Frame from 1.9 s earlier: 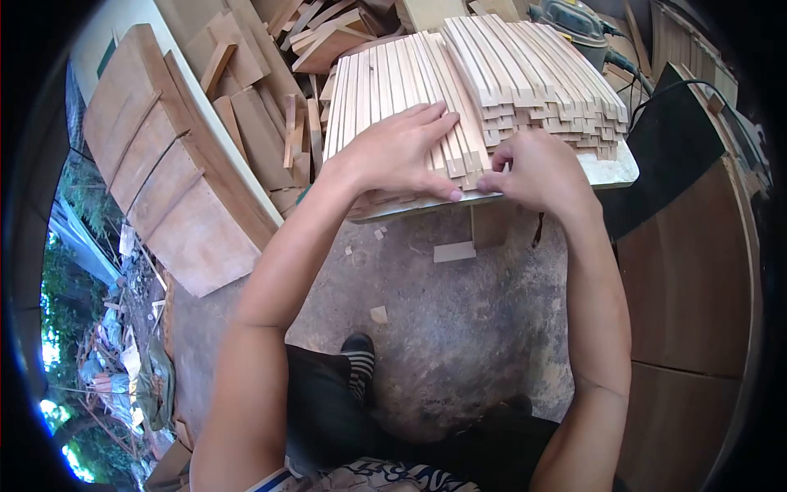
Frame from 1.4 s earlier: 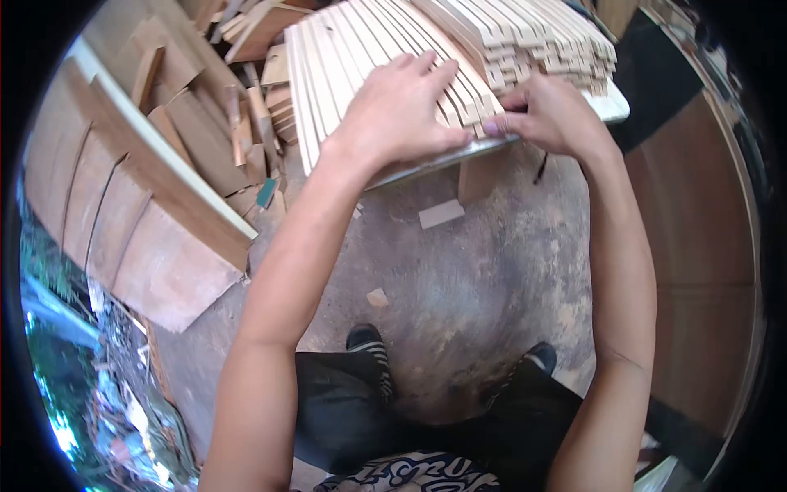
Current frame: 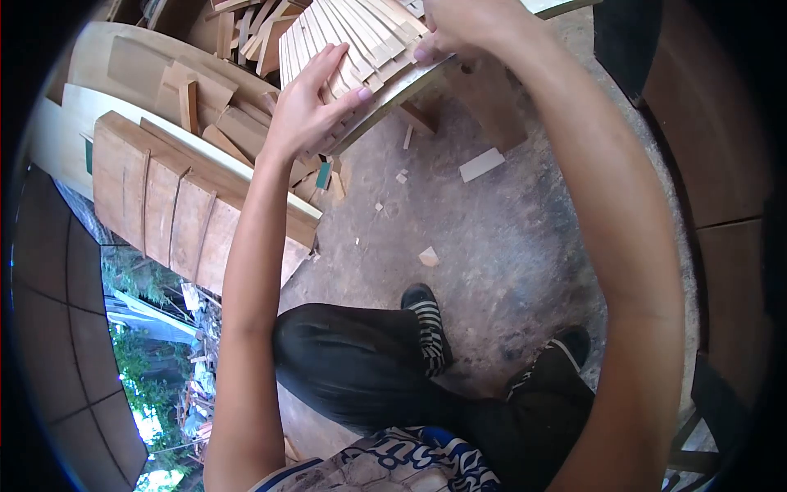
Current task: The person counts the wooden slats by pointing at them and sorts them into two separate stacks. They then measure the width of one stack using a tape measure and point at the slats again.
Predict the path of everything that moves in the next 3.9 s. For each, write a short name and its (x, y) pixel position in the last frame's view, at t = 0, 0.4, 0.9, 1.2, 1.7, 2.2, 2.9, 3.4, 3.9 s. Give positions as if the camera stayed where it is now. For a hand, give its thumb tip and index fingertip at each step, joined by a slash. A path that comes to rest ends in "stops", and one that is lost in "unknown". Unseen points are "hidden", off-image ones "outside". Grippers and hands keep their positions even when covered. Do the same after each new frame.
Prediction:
left hand: (370, 89)/(343, 42) (365, 90)/(341, 43) (373, 87)/(341, 38) (381, 79)/(343, 31) (390, 63)/(354, 26) (358, 83)/(333, 33) (347, 112)/(319, 49) (329, 127)/(311, 57) (321, 143)/(307, 62)
right hand: (408, 9)/(420, 4) (410, 12)/(424, 8) (404, 5)/outside outside (432, 35)/(442, 29) (415, 45)/(438, 28) (405, 43)/(433, 28) stops

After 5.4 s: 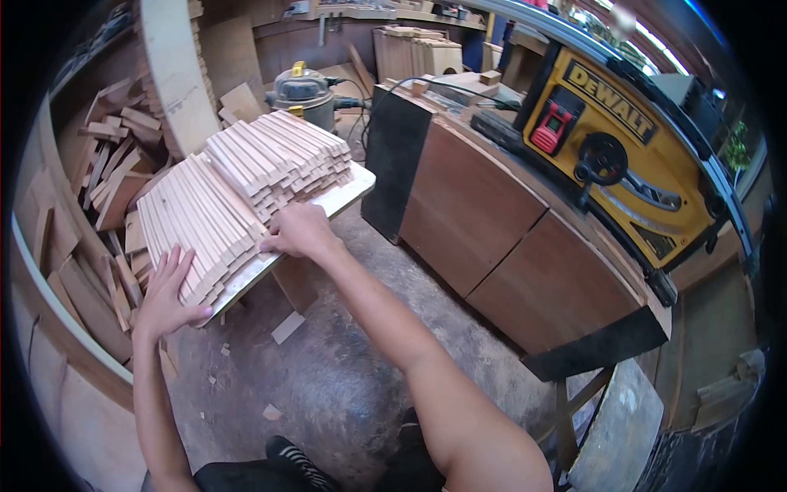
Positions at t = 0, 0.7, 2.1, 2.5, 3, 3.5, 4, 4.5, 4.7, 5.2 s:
left hand: (208, 317)/(190, 247) (210, 309)/(188, 247) (206, 305)/(157, 275) (206, 304)/(159, 278) (205, 303)/(159, 277) (200, 302)/(160, 277) (196, 306)/(159, 280) (187, 302)/(162, 278) stops
right hand: (265, 246)/(279, 237) (262, 246)/(276, 235) (261, 241)/(272, 229) (253, 320)/(225, 291) (244, 331)/(210, 297) (243, 327)/(212, 293) (242, 333)/(211, 299) (232, 329)/(200, 292) (235, 319)/(203, 283) (245, 308)/(217, 271)

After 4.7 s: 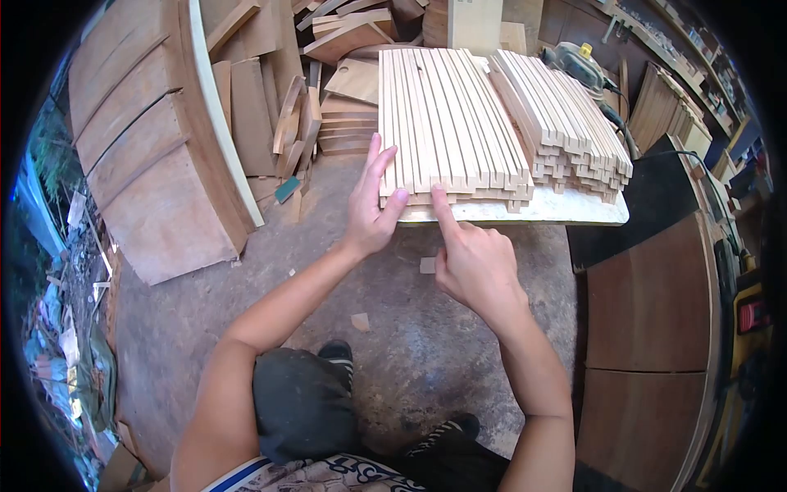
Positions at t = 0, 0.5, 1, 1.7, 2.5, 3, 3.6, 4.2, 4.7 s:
blue and black tape measure: hidden hidden hidden hidden (581, 281) (567, 288) (550, 296) (427, 327) (404, 314)
left hand: (403, 187)/(390, 143) (399, 185)/(384, 138) (400, 187)/(383, 140) (402, 190)/(382, 138) (489, 352)/(491, 335) (480, 314)/(481, 309) (482, 299)/(468, 296) (437, 450)/(453, 428) (417, 430)/(442, 403)
right hand: (451, 249)/(446, 187) (470, 248)/(467, 186) (514, 234)/(517, 178) (535, 234)/(525, 184) (560, 291)/(547, 238) (493, 316)/(468, 266) (533, 313)/(514, 260) (408, 290)/(411, 306) (390, 275)/(388, 289)

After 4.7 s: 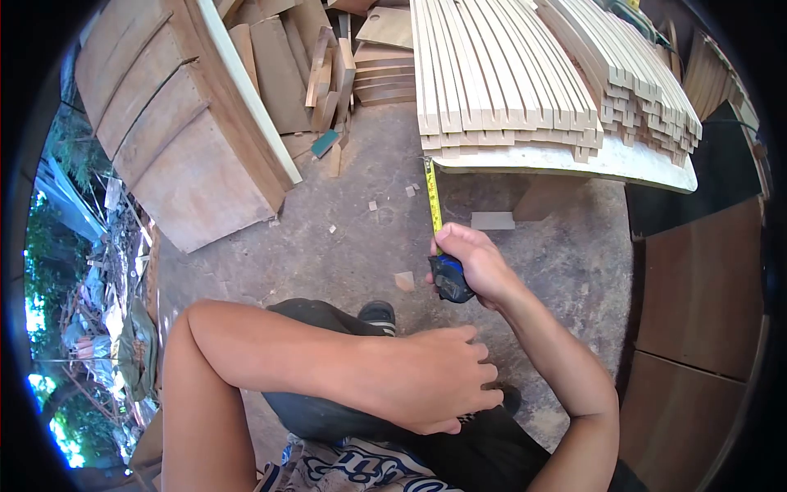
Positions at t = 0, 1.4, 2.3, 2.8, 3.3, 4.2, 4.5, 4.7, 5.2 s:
blue and black tape measure: (451, 278) (453, 267) (447, 287) (456, 263) (457, 270) (461, 272) (466, 261) (469, 258) (454, 277)
left hand: (456, 423)/(488, 392) (462, 422)/(498, 391) (461, 421)/(497, 391) (463, 422)/(503, 390) (465, 420)/(505, 389) (468, 420)/(511, 388) (469, 420)/(511, 388) stops
right hand: (435, 231)/(432, 248) (442, 214)/(435, 233) (448, 228)/(436, 246) (457, 206)/(445, 225) (464, 214)/(449, 230) (473, 214)/(457, 229) (477, 204)/(460, 219) (478, 200)/(463, 216) (468, 219)/(452, 235)

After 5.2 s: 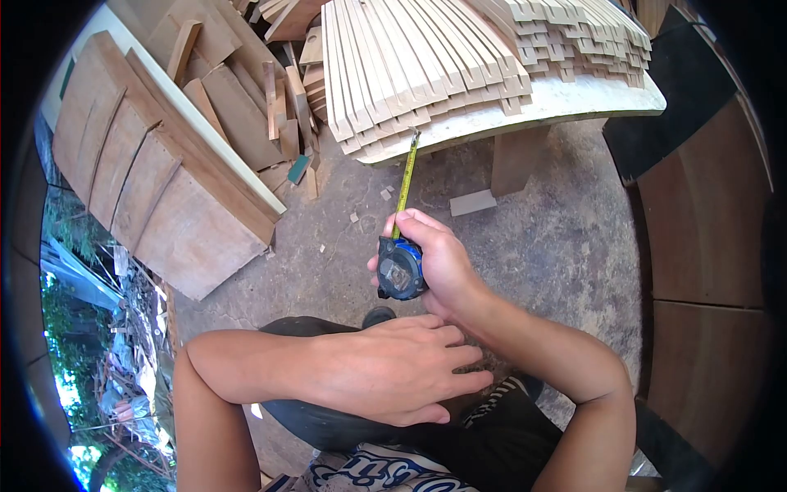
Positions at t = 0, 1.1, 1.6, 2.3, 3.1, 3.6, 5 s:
blue and black tape measure: (401, 268) (412, 246) (415, 237) (426, 234) (429, 232) (432, 215) (443, 220)
right hand: (401, 207)/(388, 228) (418, 184)/(401, 202) (417, 178)/(404, 195) (434, 176)/(418, 191) (444, 174)/(426, 187) (446, 158)/(427, 172) (458, 168)/(443, 180)

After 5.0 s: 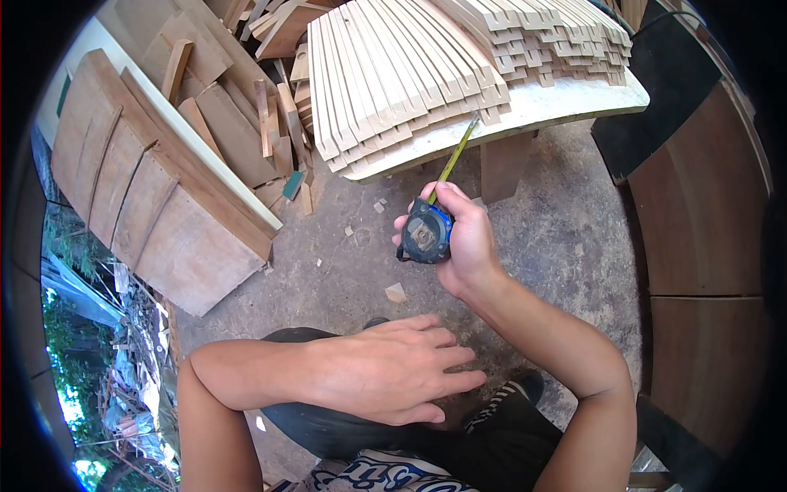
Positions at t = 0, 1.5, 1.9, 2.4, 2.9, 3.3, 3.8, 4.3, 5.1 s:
blue and black tape measure: (427, 231) (437, 213) (450, 216) (440, 285) (441, 371) (443, 372) (439, 379) (437, 383) (437, 386)
left hand: (438, 411)/(479, 372) (441, 412)/(480, 372) (412, 365)/(380, 237) (446, 240)/(481, 235) (457, 404)/(488, 354) (455, 404)/(489, 353) (448, 407)/(484, 355) (445, 411)/(482, 360) (443, 414)/(480, 361)
right hand: (440, 180)/(425, 192) (454, 160)/(437, 171) (448, 156)/(436, 145) (470, 133)/(465, 119) (520, 101)/(520, 96) (530, 127)/(520, 114) (524, 111)/(510, 82) (528, 123)/(512, 107) (514, 120)/(496, 105)

